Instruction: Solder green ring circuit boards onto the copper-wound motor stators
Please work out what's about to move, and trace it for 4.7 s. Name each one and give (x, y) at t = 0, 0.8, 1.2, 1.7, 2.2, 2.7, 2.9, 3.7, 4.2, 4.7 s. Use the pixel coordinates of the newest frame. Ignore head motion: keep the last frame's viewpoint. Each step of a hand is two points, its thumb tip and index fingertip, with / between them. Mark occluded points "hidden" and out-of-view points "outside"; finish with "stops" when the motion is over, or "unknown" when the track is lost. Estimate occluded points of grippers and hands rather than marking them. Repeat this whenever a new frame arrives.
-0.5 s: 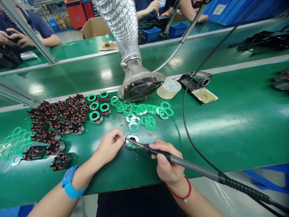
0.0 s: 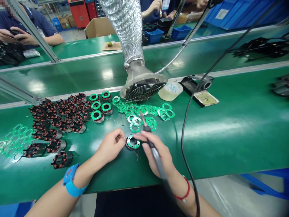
soldering iron: (155, 154) (149, 152) (145, 157) (152, 157) (170, 163) (151, 155) (142, 153) (143, 159) (147, 160) (153, 157)
left hand: (124, 139)/(123, 141) (123, 146)/(124, 149) (131, 142)/(129, 143) (125, 139)/(124, 143) (125, 139)/(124, 142) (125, 139)/(124, 143) (127, 140)/(126, 143) (126, 139)/(126, 142) stops
right hand: (143, 146)/(141, 133) (137, 145)/(137, 131) (134, 153)/(131, 139) (141, 148)/(138, 137) (156, 158)/(148, 151) (139, 149)/(135, 135) (138, 149)/(130, 134) (135, 151)/(129, 139) (138, 149)/(132, 139) unknown

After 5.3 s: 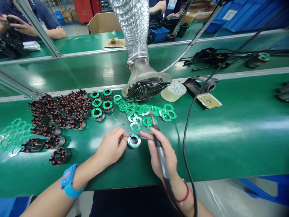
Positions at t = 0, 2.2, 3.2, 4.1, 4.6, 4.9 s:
soldering iron: (161, 154) (139, 144) (167, 154) (161, 149) (161, 139) (162, 141)
stator with green ring board: (134, 141) (135, 134) hidden hidden hidden hidden
bunch of stators with green boards: (100, 109) (100, 109) (104, 115) (108, 117) (107, 61) (97, 56)
left hand: (125, 138)/(125, 142) (134, 142)/(137, 129) (102, 118)/(104, 103) (100, 116)/(105, 110) (91, 76)/(98, 75) (92, 70)/(93, 69)
right hand: (148, 144)/(151, 130) (129, 137)/(135, 128) (154, 143)/(159, 128) (152, 141)/(155, 128) (155, 138)/(158, 125) unknown

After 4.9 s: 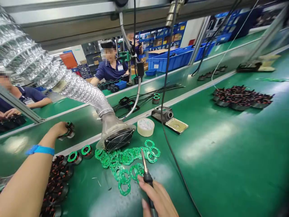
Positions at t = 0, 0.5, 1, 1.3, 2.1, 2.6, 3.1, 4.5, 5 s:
soldering iron: (153, 211) outside outside outside (150, 204) outside outside outside outside
bunch of stators with green boards: (67, 130) (16, 177) stops
pair of stators with green boards: (81, 155) (81, 155) (81, 158) (80, 156) (18, 183) stops
copper-wound stator: hidden hidden hidden hidden (67, 173) (65, 173) (93, 201) (113, 207) (115, 207)
left hand: (70, 134)/(72, 131) (78, 148)/(79, 140) (86, 148)/(83, 144) (88, 145)/(86, 140) (50, 142)/(55, 131) (72, 177)/(64, 175) outside/(92, 215) outside/(115, 200) outside/(119, 196)

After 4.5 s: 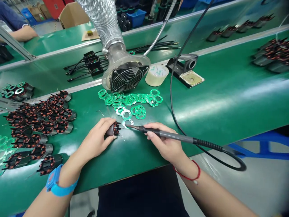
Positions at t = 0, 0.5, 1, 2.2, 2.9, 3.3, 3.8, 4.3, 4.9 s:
soldering iron: (163, 134) (162, 132) (160, 136) (131, 143) (125, 134) (131, 139) (140, 140) (142, 142) (134, 139)
copper-wound stator: (113, 129) (114, 129) (116, 129) (121, 136) (121, 130) (118, 132) (125, 135) (125, 135) (123, 133)
green ring circuit board: (128, 123) (128, 123) (128, 123) (126, 140) (121, 129) (123, 131) (125, 134) (125, 134) (123, 132)
left hand: (115, 135)/(117, 121) (114, 132)/(121, 119) (114, 132)/(122, 120) (115, 138)/(121, 130) (117, 136)/(120, 126) (117, 136)/(121, 126) (125, 139)/(130, 128) (127, 139)/(130, 128) (125, 143)/(119, 115)
right hand: (148, 131)/(144, 127) (147, 130)/(143, 127) (145, 132)/(142, 123) (122, 144)/(118, 126) (122, 132)/(114, 119) (120, 137)/(119, 122) (133, 136)/(131, 122) (133, 135)/(131, 125) (127, 139)/(120, 124)

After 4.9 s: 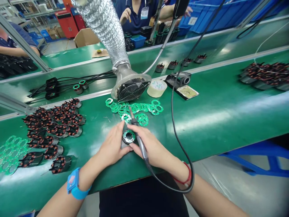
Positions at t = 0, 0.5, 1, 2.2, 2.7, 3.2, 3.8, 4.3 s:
soldering iron: (140, 142) (137, 142) (148, 143) (137, 141) (135, 143) (138, 151) (158, 141) (154, 140)
copper-wound stator: (129, 137) (127, 137) (125, 136) (127, 137) (124, 136) (120, 139) (127, 135) (127, 135)
left hand: (130, 147)/(126, 121) (123, 134)/(124, 136) (119, 134)/(120, 137) (119, 133)/(119, 134) unknown
right hand: (133, 142)/(128, 128) (125, 143)/(124, 128) (137, 137)/(133, 125) (129, 140)/(123, 127) (124, 142)/(125, 125) (130, 143)/(124, 134) (146, 141)/(142, 135) (142, 138)/(140, 126)

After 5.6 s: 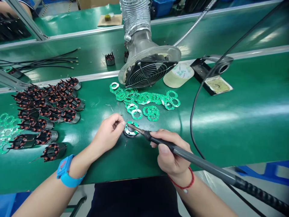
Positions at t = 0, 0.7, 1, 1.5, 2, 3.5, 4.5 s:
soldering iron: (176, 150) (151, 146) (147, 143) (164, 132) (157, 126) (162, 125) (165, 137)
thin solder wire: (126, 124) (125, 122) (120, 115) hidden hidden hidden hidden
copper-wound stator: (110, 60) (110, 60) (110, 60) (80, 58) (96, 61) hidden hidden
copper-wound stator: (127, 57) (127, 57) (127, 57) (127, 57) (106, 36) (128, 27) hidden
left hand: (124, 123)/(122, 127) (124, 122)/(122, 127) (116, 117)/(118, 116) (94, 55)/(89, 47) (108, 61)/(106, 52) (115, 58)/(114, 48) unknown
right hand: (157, 144)/(150, 136) (138, 133)/(135, 119) (136, 135)/(132, 119) (154, 122)/(149, 112) (151, 124)/(146, 113) (159, 122)/(153, 109) (156, 128)/(152, 116)

